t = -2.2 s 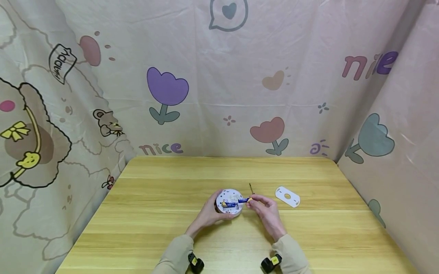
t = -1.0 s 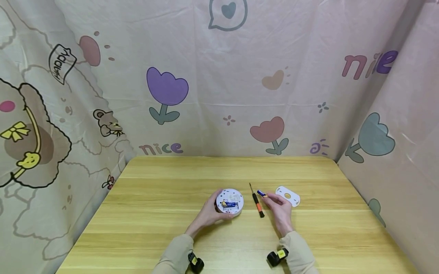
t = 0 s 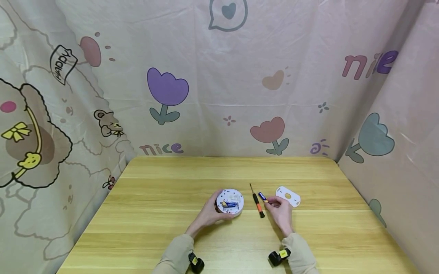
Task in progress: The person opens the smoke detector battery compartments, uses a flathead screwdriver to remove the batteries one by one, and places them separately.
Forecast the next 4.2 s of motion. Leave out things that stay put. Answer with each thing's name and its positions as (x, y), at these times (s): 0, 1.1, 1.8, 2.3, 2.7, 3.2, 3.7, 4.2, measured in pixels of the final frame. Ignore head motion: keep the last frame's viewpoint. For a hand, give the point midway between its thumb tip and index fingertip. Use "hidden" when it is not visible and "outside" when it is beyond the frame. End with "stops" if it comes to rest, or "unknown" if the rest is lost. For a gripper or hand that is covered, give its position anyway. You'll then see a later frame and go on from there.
right hand: (263, 204) (262, 204) (261, 204) (261, 201) (254, 198) (236, 202) (230, 206) (228, 207)

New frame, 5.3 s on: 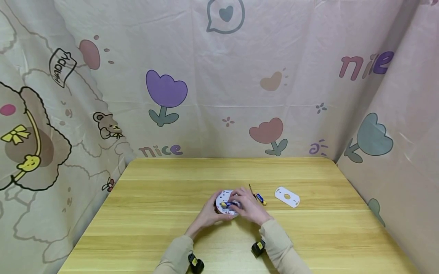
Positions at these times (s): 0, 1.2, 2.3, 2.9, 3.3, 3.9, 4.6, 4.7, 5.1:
blue and gold battery: (229, 205) (233, 203) (242, 196) (252, 193) (258, 189) (267, 191) (269, 195) stops
right hand: (225, 208) (228, 207) (240, 200) (250, 195) (257, 192) (267, 194) (268, 198) stops

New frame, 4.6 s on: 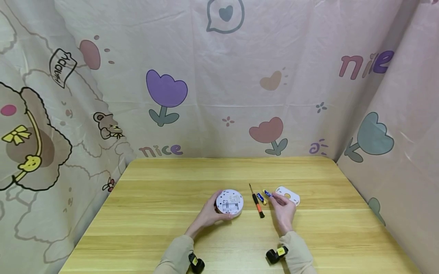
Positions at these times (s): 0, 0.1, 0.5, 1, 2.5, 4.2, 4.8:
right hand: (268, 197) (268, 198) (267, 199) (267, 200) (267, 200) (267, 199) (257, 196)

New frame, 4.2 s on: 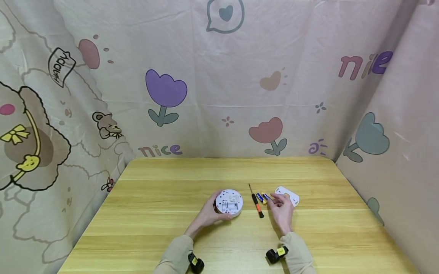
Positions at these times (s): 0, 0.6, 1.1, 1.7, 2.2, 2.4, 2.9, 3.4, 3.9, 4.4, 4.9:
right hand: (266, 199) (256, 196) (241, 198) (237, 198) (237, 199) (237, 199) (238, 199) (239, 200) (238, 202) stops

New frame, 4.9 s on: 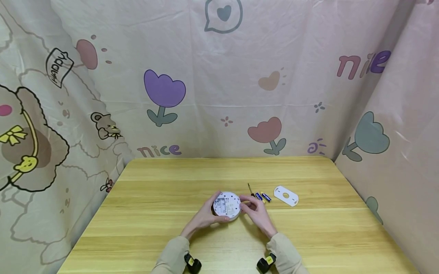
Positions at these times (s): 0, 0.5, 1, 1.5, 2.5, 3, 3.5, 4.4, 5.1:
right hand: (236, 204) (234, 206) (236, 204) (262, 193) (287, 194) (285, 196) stops

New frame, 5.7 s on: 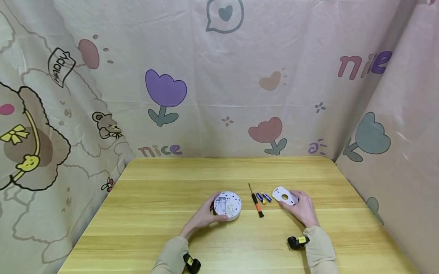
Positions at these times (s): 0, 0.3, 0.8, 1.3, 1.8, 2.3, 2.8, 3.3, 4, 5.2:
white mounting plate with center hole: (284, 196) (281, 194) (264, 194) (250, 198) (242, 202) (235, 203) (231, 204) stops
right hand: (282, 199) (278, 197) (261, 198) (247, 201) (237, 205) (231, 207) (226, 207) (225, 206) (226, 205) (229, 204)

